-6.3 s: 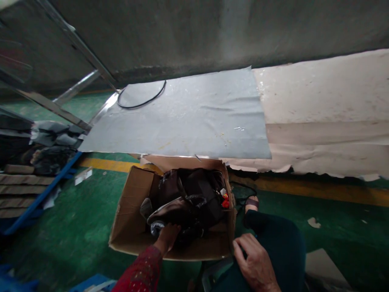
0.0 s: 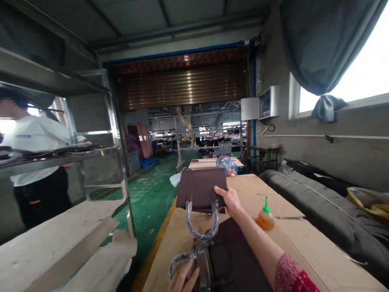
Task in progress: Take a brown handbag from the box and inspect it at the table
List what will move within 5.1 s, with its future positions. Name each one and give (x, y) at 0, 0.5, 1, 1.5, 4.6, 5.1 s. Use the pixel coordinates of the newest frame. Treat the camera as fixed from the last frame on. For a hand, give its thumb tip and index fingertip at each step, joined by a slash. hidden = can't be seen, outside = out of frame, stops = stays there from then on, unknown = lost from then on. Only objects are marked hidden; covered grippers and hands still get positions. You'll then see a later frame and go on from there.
brown handbag with plastic-wrapped handles: hidden hidden (235, 268) (241, 266) (226, 266) outside
brown handbag with plastic-wrapped handles: (202, 191) (217, 168) (229, 189) stops
right hand: (215, 187)/(214, 186) (225, 164)/(226, 164) (231, 196)/(231, 196) outside unknown

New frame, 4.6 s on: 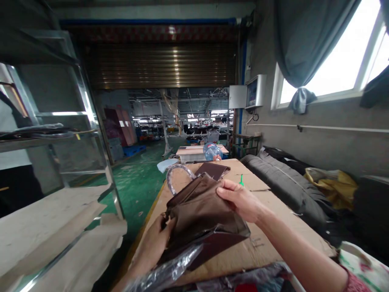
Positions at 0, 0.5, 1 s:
brown handbag with plastic-wrapped handles: (204, 223) (198, 240) (184, 228)
left hand: (174, 215)/(171, 223) (202, 216)/(197, 197) unknown

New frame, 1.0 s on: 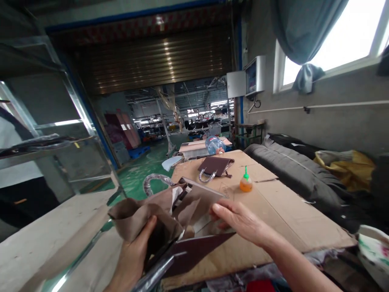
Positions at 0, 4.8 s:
brown handbag with plastic-wrapped handles: (182, 231) (174, 243)

